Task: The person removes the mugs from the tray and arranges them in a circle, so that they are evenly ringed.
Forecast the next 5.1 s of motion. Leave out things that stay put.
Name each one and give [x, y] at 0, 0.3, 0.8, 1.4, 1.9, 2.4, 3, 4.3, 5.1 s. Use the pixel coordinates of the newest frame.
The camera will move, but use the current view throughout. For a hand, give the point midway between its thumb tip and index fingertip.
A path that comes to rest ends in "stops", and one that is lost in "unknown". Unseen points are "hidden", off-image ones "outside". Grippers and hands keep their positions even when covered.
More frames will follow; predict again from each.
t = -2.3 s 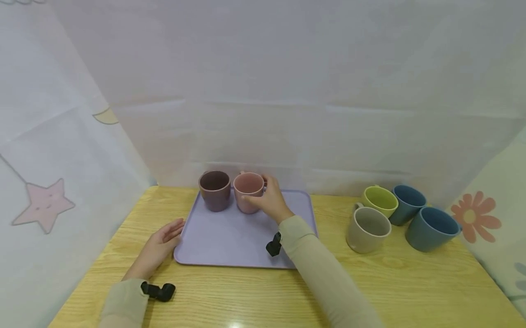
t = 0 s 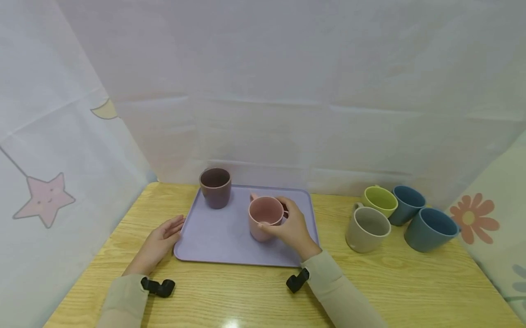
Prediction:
pink mug: [265, 217] [274, 223] [304, 230] [344, 254] [377, 269] [399, 270] [403, 264] [402, 257] [402, 257]
right hand: [259, 212] [268, 216] [299, 222] [341, 245] [377, 261] [398, 258] [403, 253] [386, 218] [292, 205]

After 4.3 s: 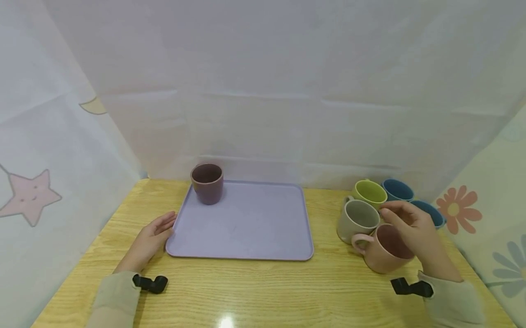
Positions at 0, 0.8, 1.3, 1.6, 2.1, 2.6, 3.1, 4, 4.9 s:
dark purple-brown mug: [207, 183] [207, 183] [207, 183] [207, 183] [207, 183] [208, 182] [208, 183] [219, 188] [241, 207]
right hand: [375, 210] [284, 199] [248, 197] [232, 190] [211, 180] [203, 176] [203, 176] [215, 182] [238, 201]

